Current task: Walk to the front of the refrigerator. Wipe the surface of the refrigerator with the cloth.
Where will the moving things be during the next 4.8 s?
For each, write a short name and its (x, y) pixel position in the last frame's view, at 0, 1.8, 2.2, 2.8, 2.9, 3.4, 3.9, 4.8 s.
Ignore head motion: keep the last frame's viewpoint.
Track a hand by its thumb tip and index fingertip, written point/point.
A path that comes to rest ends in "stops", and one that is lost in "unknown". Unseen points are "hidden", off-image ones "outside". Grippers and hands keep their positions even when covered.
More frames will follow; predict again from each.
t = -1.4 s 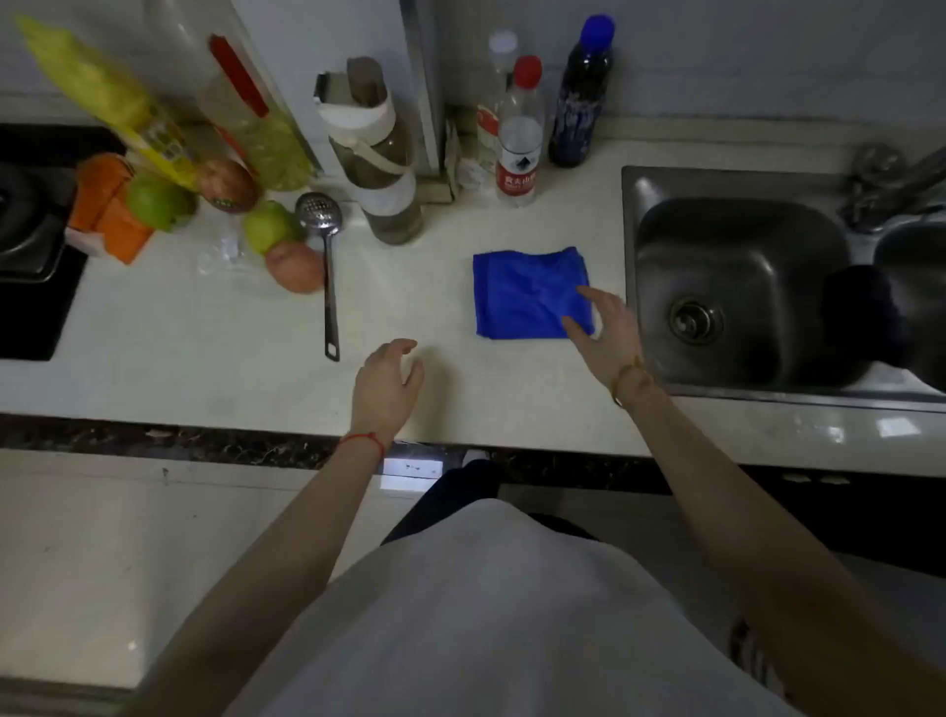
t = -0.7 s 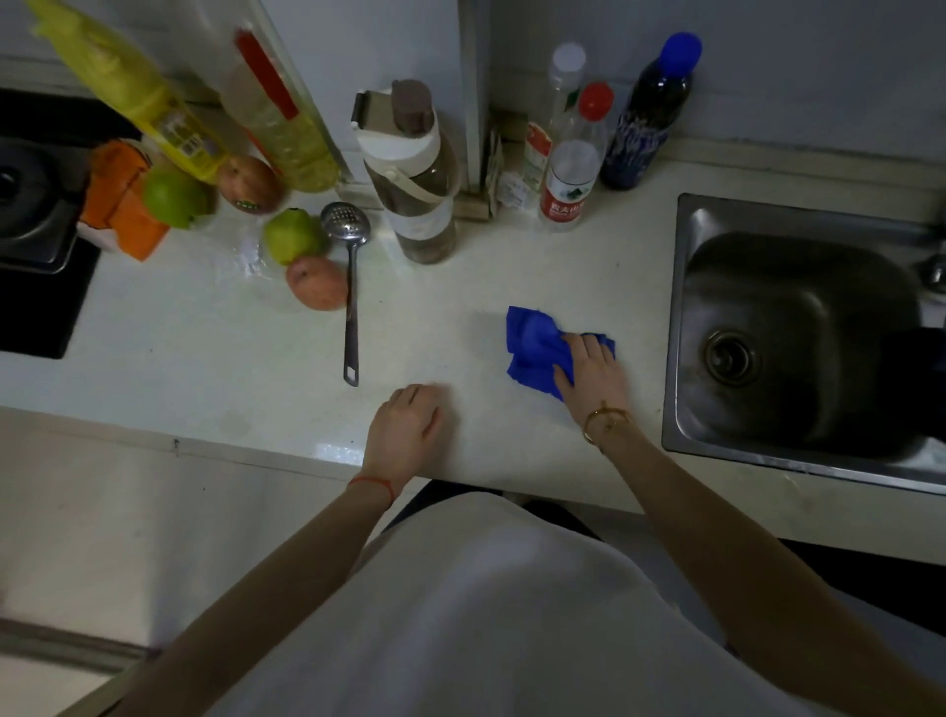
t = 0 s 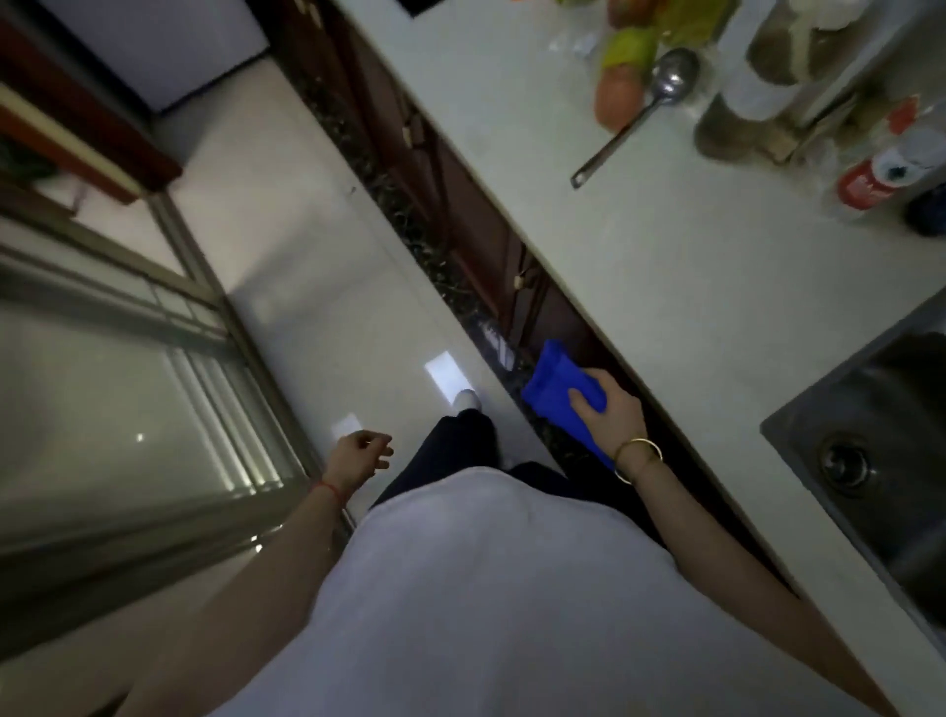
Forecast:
blue cloth: (566, 396) hidden outside outside outside outside outside outside

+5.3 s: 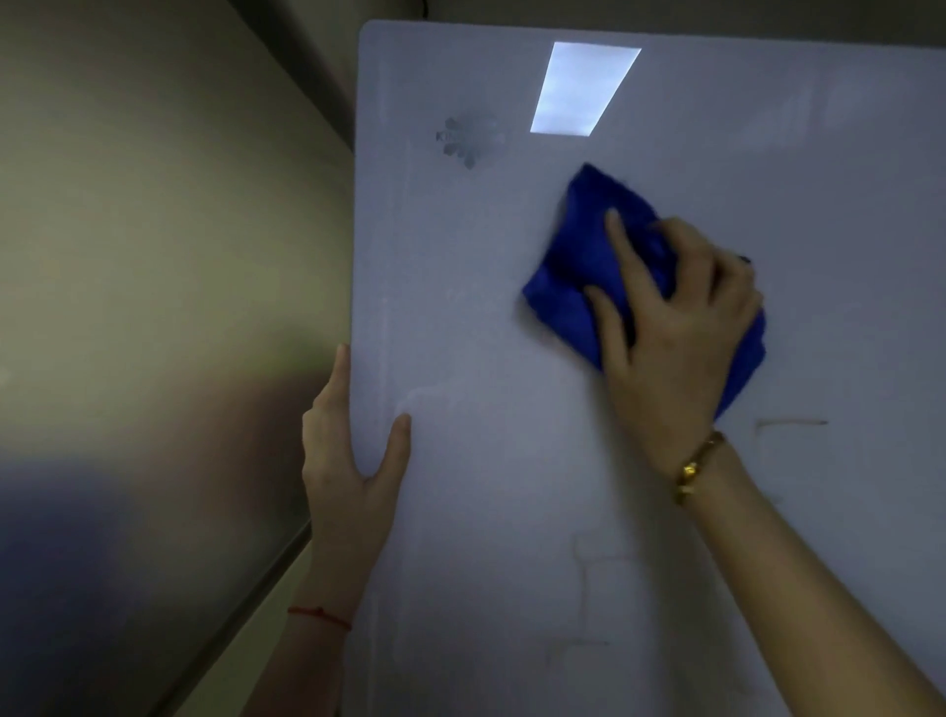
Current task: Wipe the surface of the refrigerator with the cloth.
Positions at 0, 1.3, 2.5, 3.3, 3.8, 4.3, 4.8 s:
blue cloth: (628, 288) (644, 369) (553, 663) (534, 361) (522, 403) (548, 388) (725, 420)
left hand: (402, 418)/(338, 351) (402, 441)/(343, 381) (396, 465)/(346, 412) (397, 463)/(346, 408) (397, 464)/(346, 407) (399, 466)/(346, 408) (503, 464)/(478, 407)
right hand: (608, 277)/(630, 218) (618, 366)/(628, 312) (528, 651)/(502, 626) (499, 358)/(516, 302) (484, 407)/(493, 357) (516, 386)/(529, 337) (701, 417)/(719, 369)

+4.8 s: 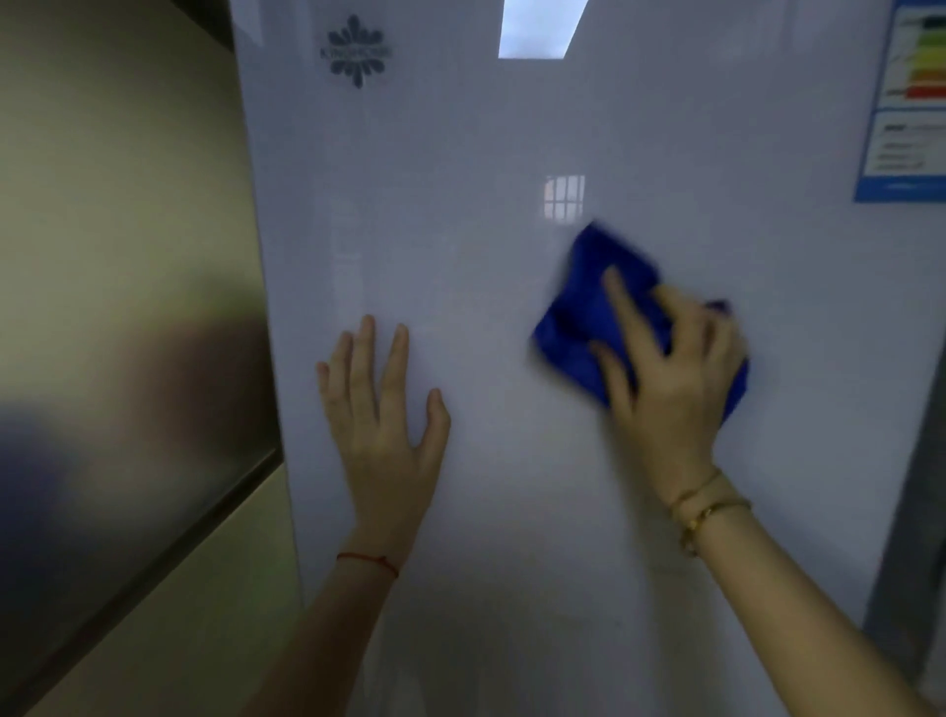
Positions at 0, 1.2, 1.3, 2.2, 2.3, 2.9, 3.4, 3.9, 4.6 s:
blue cloth: (627, 328) (653, 492) (666, 428) (558, 698) outside outside outside outside outside
left hand: (424, 386)/(393, 333) (429, 436)/(396, 387) (427, 455)/(396, 405) (374, 700)/(357, 661) outside/(353, 716) outside outside outside outside
right hand: (605, 328)/(621, 280) (630, 492)/(627, 459) (637, 424)/(655, 384) (534, 690)/(530, 659) outside/(521, 707) outside outside outside outside

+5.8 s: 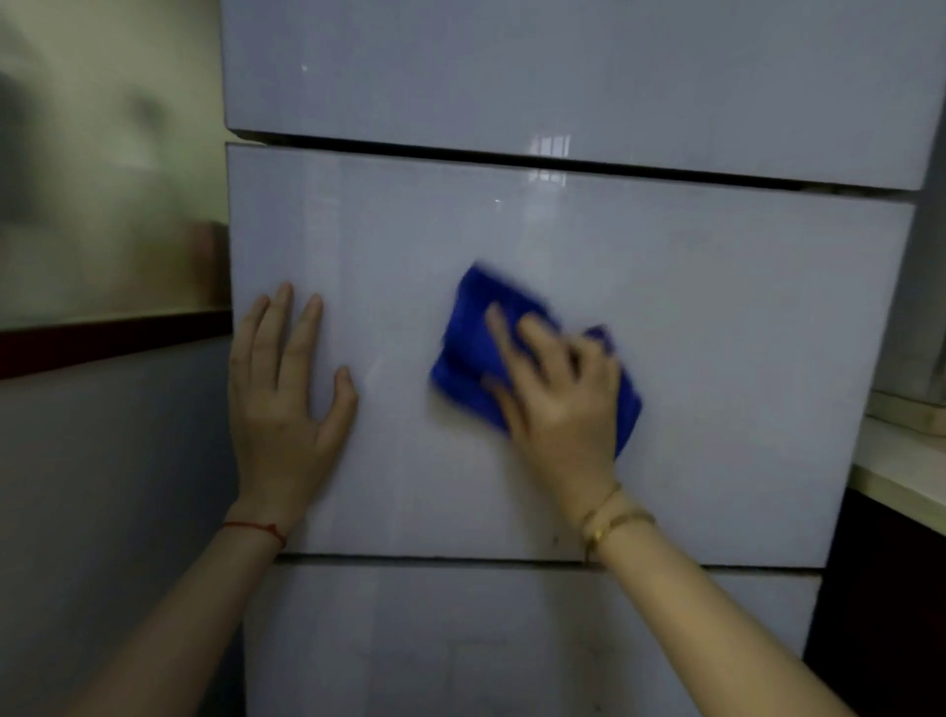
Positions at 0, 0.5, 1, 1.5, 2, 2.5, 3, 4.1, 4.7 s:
blue cloth: (520, 359) (487, 283) (431, 248) (427, 234) (652, 289) (726, 318) (573, 553) outside outside
left hand: (332, 362)/(304, 304) (315, 356)/(288, 302) (311, 355)/(283, 301) (313, 356)/(285, 301) (324, 361)/(299, 305) (348, 396)/(328, 339) (323, 579)/(309, 524) (283, 661)/(268, 617) (331, 694)/(295, 655)
right hand: (492, 364)/(502, 319) (461, 285)/(463, 237) (401, 244)/(401, 190) (393, 229)/(400, 173) (643, 265)/(675, 226) (723, 299)/(751, 260) (560, 552)/(566, 511) outside outside

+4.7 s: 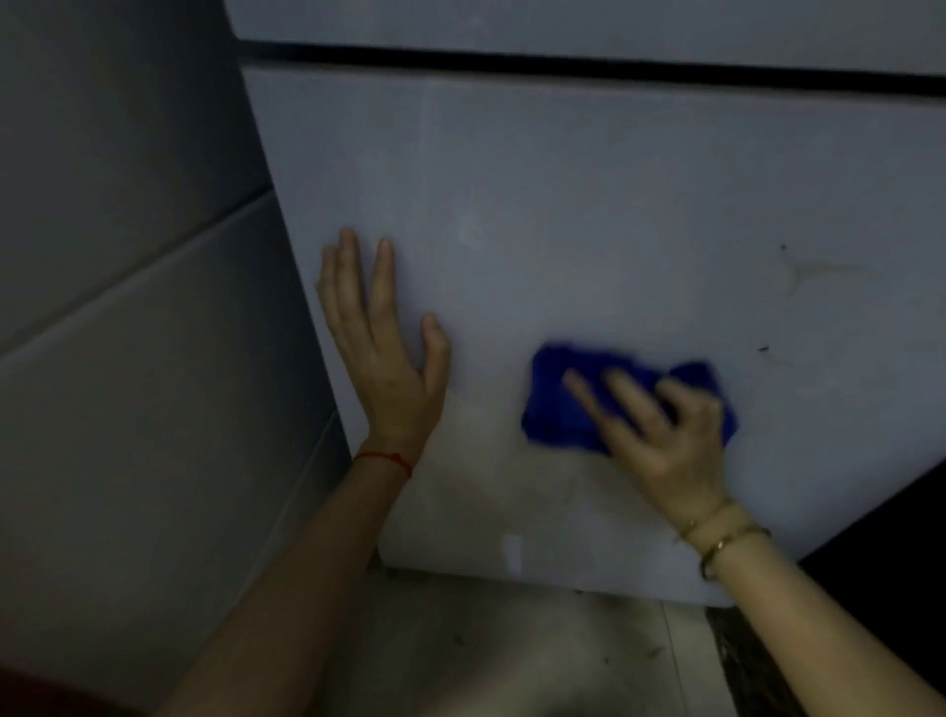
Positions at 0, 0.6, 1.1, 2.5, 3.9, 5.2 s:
blue cloth: (618, 401) (598, 484) (602, 448) (653, 444) (858, 174) (660, 469)
left hand: (416, 301)/(365, 248) (415, 303)/(365, 249) (418, 305)/(365, 250) (477, 284)/(434, 220) (435, 245)/(386, 169) (441, 360)/(420, 307)
right hand: (611, 394)/(583, 378) (600, 476)/(560, 466) (602, 444)/(567, 428) (664, 443)/(649, 413) (827, 191)/(908, 112) (658, 472)/(642, 433)

